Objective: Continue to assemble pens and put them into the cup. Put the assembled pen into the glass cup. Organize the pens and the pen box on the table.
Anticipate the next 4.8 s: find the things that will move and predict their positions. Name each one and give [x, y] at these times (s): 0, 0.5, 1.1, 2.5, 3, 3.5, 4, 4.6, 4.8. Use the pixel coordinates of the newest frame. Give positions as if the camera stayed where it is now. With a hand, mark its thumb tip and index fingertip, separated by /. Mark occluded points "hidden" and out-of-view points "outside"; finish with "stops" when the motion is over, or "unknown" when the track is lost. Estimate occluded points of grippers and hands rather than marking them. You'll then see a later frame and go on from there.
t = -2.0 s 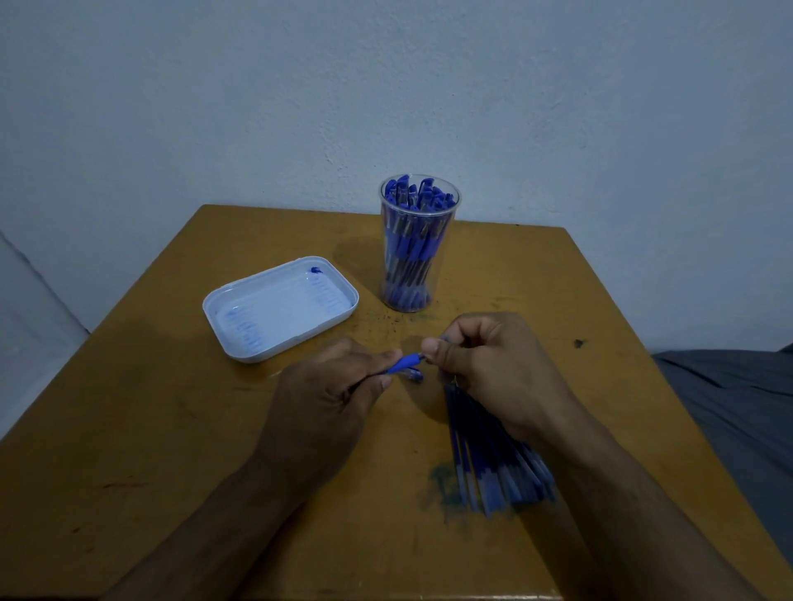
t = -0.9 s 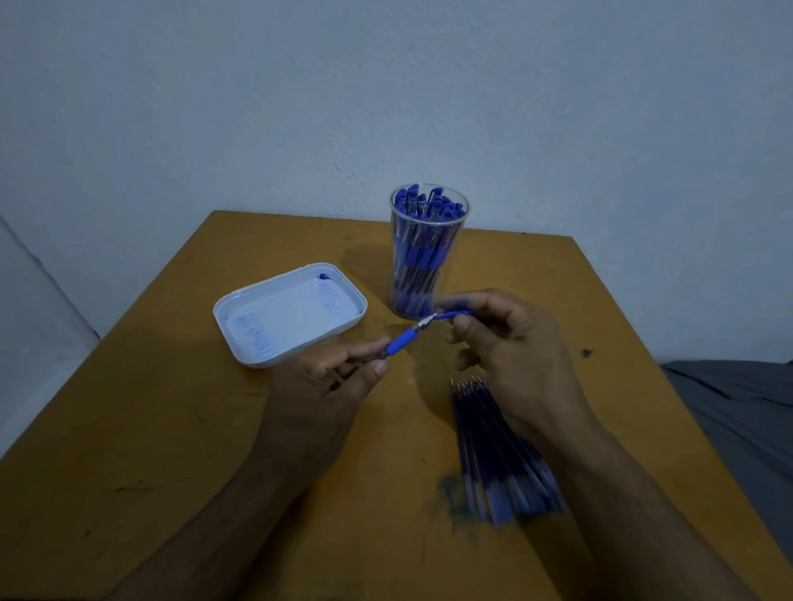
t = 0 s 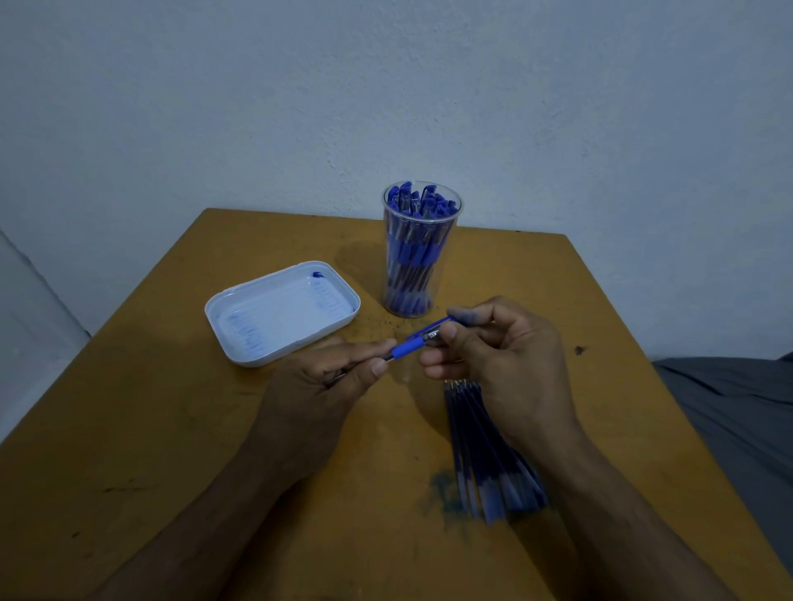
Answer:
blue pen: [379, 362] [384, 357] [494, 186] hidden hidden hidden hidden hidden hidden
clear pen cap with blue clip: [434, 330] [437, 328] [549, 129] hidden hidden hidden hidden hidden hidden
glass cup of blue pens: [416, 252] [416, 252] [416, 252] [416, 252] [417, 249] [460, 208] [468, 192] stops
left hand: [381, 362]/[390, 336] [386, 359]/[393, 335] [415, 364]/[411, 324] [405, 353]/[407, 330] [392, 218]/[377, 178] [447, 175]/[429, 146] [457, 170]/[443, 133] [317, 280]/[306, 275] [266, 330]/[231, 313]
right hand: [450, 325]/[450, 321] [429, 331]/[444, 315] [540, 140]/[561, 99] [420, 205]/[438, 168] [426, 223]/[467, 186] [470, 181]/[498, 158] [481, 169]/[509, 146] [361, 283]/[384, 259] [307, 313]/[341, 289]

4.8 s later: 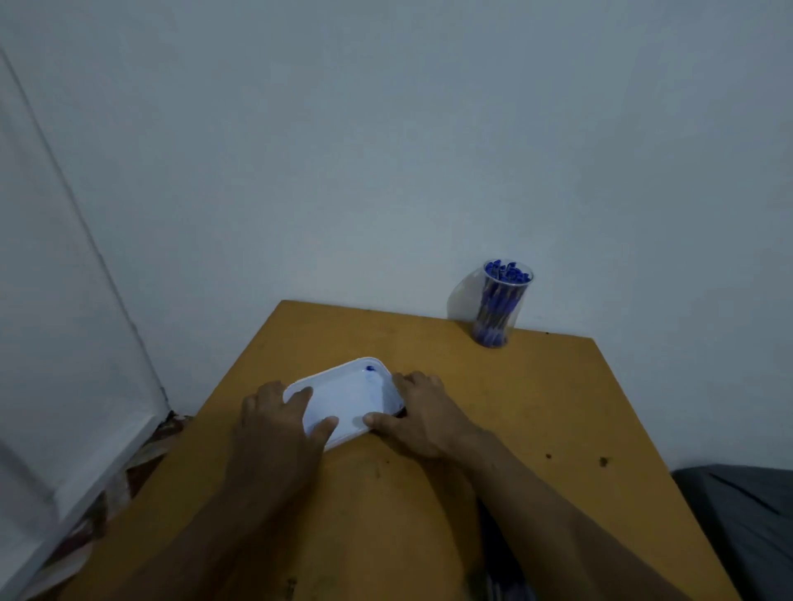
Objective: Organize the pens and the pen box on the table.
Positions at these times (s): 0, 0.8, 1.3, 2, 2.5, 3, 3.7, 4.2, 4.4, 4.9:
white plastic tray: [343, 403] [407, 362] [430, 327] stops
bundle of blue pen refills: [502, 564] [502, 564] [502, 564] [502, 564] [499, 513] [495, 507] [487, 502] [471, 491] [451, 474] [425, 424]
left hand: [331, 423]/[302, 402] [387, 372]/[366, 354] [408, 335]/[389, 317] [427, 429]/[413, 397] outside/[495, 515] outside/[495, 524] outside/[502, 527] outside/[489, 514] [467, 567]/[462, 491] [426, 473]/[425, 423]
right hand: [365, 411]/[390, 387] [419, 379]/[443, 374] [448, 343]/[464, 335] [485, 406]/[490, 396] [566, 536]/[561, 542] outside/[557, 548] outside/[529, 542] [515, 599]/[506, 526] [486, 568]/[481, 502] [438, 472]/[442, 429]

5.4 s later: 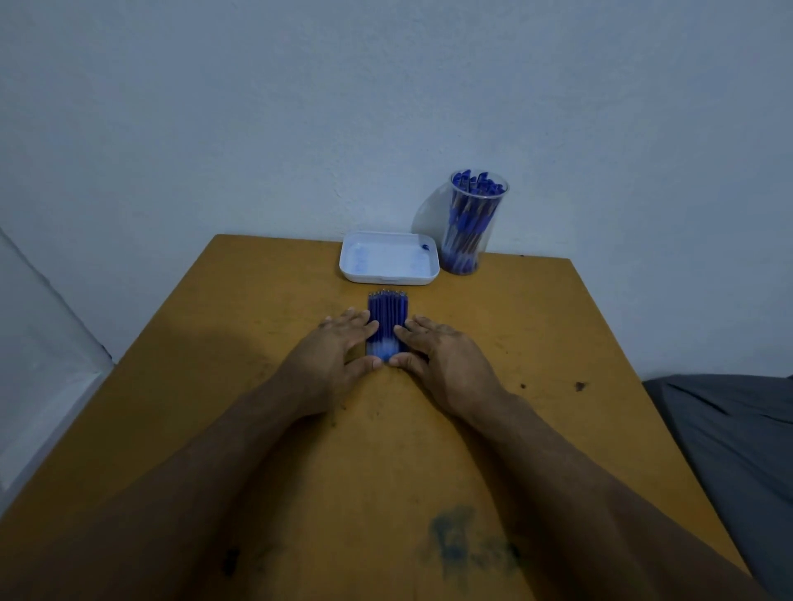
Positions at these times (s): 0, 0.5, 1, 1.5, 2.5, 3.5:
left hand: [378, 355]/[376, 314] [374, 348]/[373, 307] [380, 347]/[372, 305] [379, 351]/[367, 302] [369, 350]/[362, 304] [371, 353]/[359, 301]

